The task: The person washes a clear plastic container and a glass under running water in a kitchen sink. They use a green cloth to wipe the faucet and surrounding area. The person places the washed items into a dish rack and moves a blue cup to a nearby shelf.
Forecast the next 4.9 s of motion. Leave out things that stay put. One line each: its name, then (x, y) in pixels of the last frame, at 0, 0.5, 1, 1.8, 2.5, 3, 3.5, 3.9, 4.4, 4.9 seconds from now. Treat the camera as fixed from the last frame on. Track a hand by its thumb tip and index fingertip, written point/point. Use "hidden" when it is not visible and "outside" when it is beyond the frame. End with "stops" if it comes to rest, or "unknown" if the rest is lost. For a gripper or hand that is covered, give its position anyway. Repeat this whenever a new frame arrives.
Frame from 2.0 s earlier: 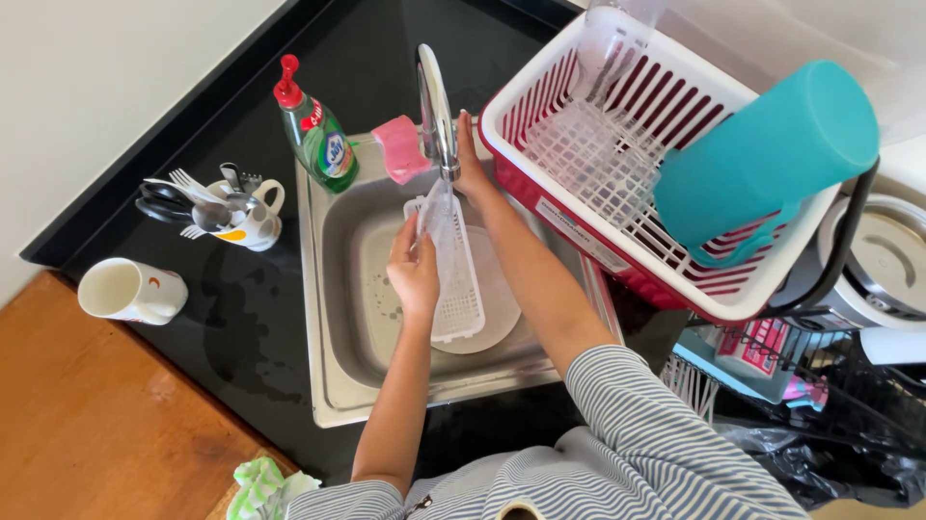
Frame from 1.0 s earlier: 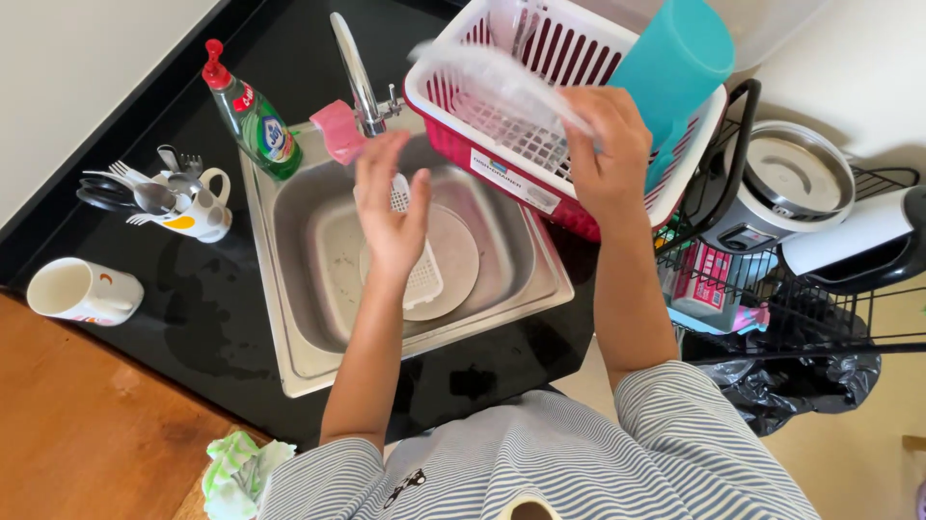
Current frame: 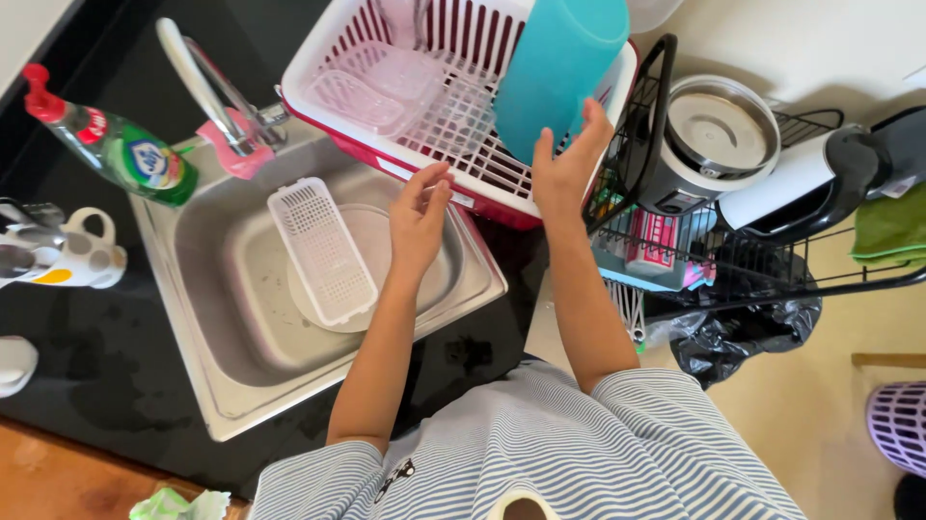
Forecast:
teal plastic pitcher: (558, 72) (550, 96) (541, 112) (398, 218) (601, 283) (648, 349) (644, 300) (641, 277) (658, 262) (650, 251)
left hand: (446, 186)/(445, 165) (484, 201)/(485, 186) (414, 207)/(404, 180) (330, 266)/(296, 249) (478, 282)/(474, 287) (619, 377)/(613, 302) (615, 346)/(601, 303) (609, 325)/(600, 291) (623, 307)/(608, 271) (616, 290)/(604, 252)
right hand: (538, 131)/(576, 95) (557, 113)/(589, 96) (630, 79)/(635, 80) (434, 239)/(440, 238) (592, 354)/(604, 353) (666, 387)/(674, 372) (634, 353)/(674, 321) (614, 335)/(669, 309) (632, 313)/(681, 287) (633, 288)/(669, 269)

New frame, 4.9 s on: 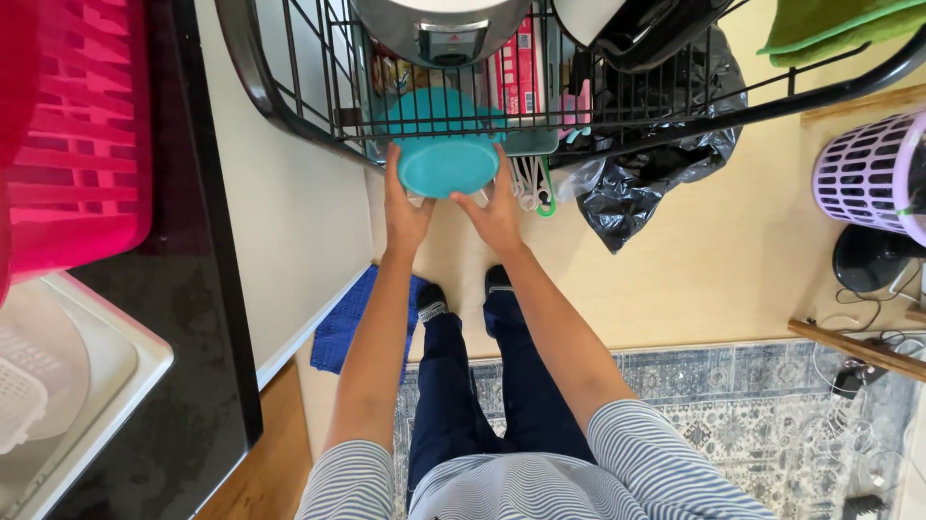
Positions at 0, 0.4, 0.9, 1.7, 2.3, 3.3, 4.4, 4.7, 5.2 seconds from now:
teal plastic pitcher: (443, 144) (434, 121) (430, 130) (435, 136) (439, 137) (414, 70) stops
left hand: (439, 194)/(394, 148) (432, 160)/(382, 130) (403, 157)/(379, 147) (413, 158)/(389, 144) (443, 183)/(438, 162) (436, 236)/(410, 213) (162, 398)/(119, 362) (107, 396)/(69, 354) outside
right hand: (450, 196)/(497, 143) (438, 163)/(468, 123) (436, 171)/(463, 128) (437, 166)/(475, 124) (453, 171)/(455, 146) (448, 241)/(441, 212) (127, 426)/(85, 415) (61, 431)/(14, 417) outside

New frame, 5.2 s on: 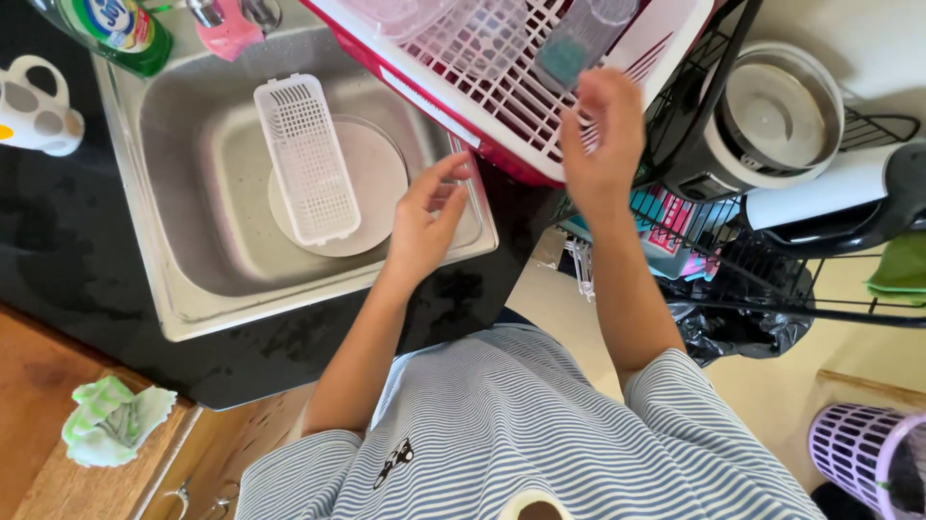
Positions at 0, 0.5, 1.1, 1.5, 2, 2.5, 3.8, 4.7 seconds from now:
clear plastic container lid: (398, 12) (398, 12) (398, 12) outside outside outside outside outside
clear perforated plastic tray: (477, 36) (477, 36) (477, 36) (477, 36) (477, 36) (477, 36) (449, 16) (469, 13)
clear tumbler with teal end: (583, 40) (579, 14) outside outside stops
left hand: (463, 194)/(462, 156) (402, 105)/(393, 62) outside (416, 6)/outside outside outside outside outside
right hand: (568, 112)/(581, 84) (571, 24)/outside (568, 6)/outside (515, 14)/outside outside outside (541, 66)/(523, 18) (501, 59)/outside

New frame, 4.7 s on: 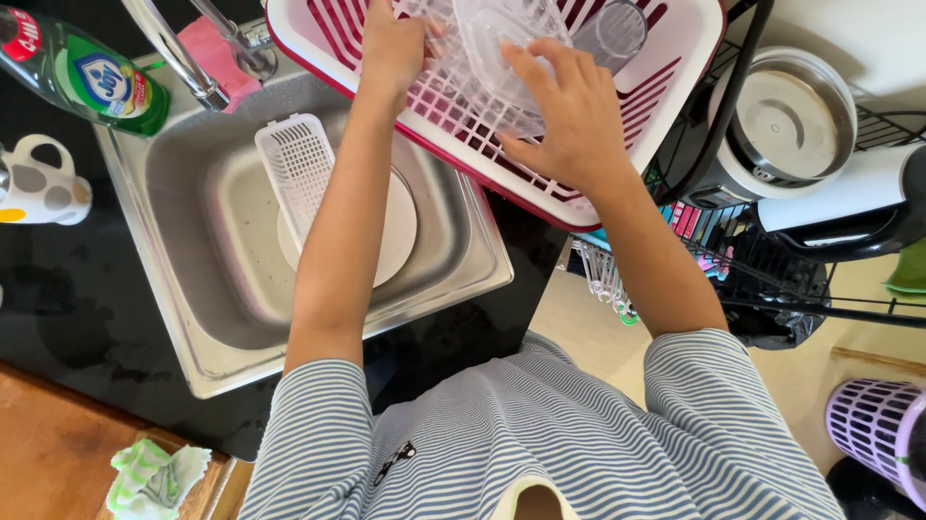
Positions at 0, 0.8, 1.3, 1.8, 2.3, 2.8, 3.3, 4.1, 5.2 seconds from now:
clear plastic container lid: (509, 51) (491, 48) (479, 58) (471, 54) (467, 49) (476, 52) (477, 52) (480, 29) hidden
clear perforated plastic tray: (470, 72) (484, 69) (489, 83) (480, 83) (473, 73) (476, 74) (482, 73) (477, 64) (465, 68)
left hand: (421, 25)/outside outside (447, 24)/(419, 32) (438, 12)/(412, 24) (420, 5)/outside (429, 9)/outside (444, 7)/outside outside/(426, 9) unknown
right hand: (511, 132)/(513, 50) (481, 131)/(465, 49) (525, 85)/(555, 62) (521, 88)/(534, 86) (495, 88)/(511, 76) (495, 82)/(519, 64) (505, 89)/(526, 59) (551, 13)/(520, 35) (480, 105)/(482, 86)

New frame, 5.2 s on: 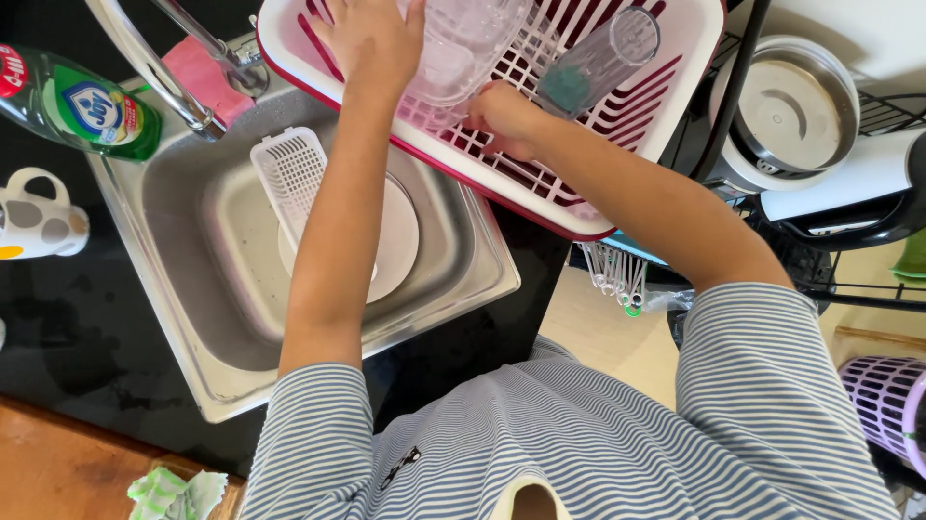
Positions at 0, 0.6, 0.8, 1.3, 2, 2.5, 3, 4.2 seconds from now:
clear plastic container lid: hidden (395, 47) (388, 47) (398, 44) (367, 45) (369, 43) (376, 75) (376, 75)
clear perforated plastic tray: (451, 79) (475, 43) stops
small clear plastic divider: hidden hidden hidden hidden (496, 149) (514, 152) (507, 187) hidden
right hand: (469, 115)/(471, 95) (509, 104)/(509, 95) (508, 103)/(508, 95) (511, 152)/(511, 145) (523, 169)/(513, 156) (529, 182)/(525, 180) (494, 201)/(485, 181) (322, 275)/(278, 213)

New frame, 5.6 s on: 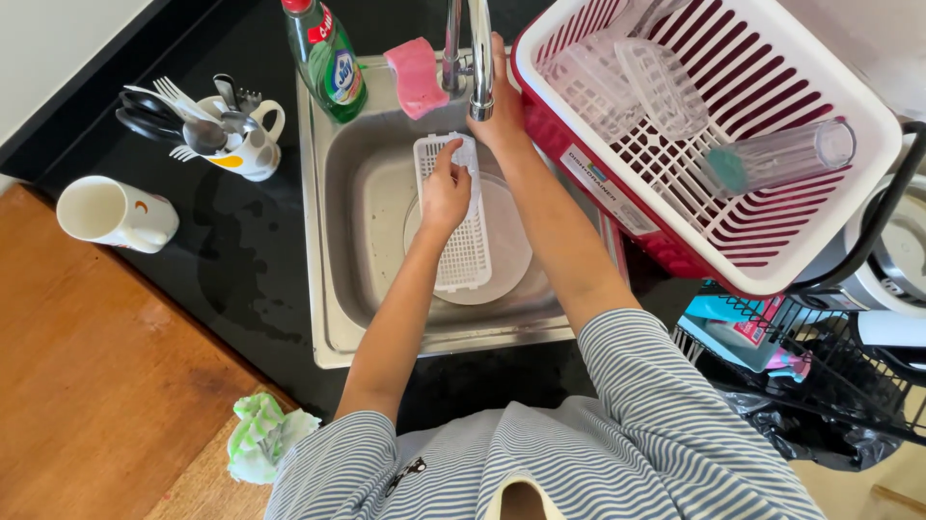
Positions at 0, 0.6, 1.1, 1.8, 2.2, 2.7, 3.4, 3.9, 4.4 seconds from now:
small clear plastic divider: hidden hidden hidden (449, 156) (454, 184) (484, 200) (480, 204) (475, 202) (472, 190)
left hand: (462, 170)/(456, 141) (460, 172)/(456, 146) (461, 170)/(457, 144) (442, 202)/(455, 194) (448, 222)/(465, 215) (448, 211)/(454, 203) (476, 178)/(471, 179) (478, 175)/(479, 173) (456, 188)/(463, 183)
right hand: (471, 92)/(494, 31) (469, 103)/(482, 45) (468, 107)/(475, 56) (491, 207)/(490, 171) (477, 228)/(470, 202) (504, 241)/(482, 230) (487, 250)/(471, 239) (479, 260)/(462, 249) (466, 195)/(479, 160)

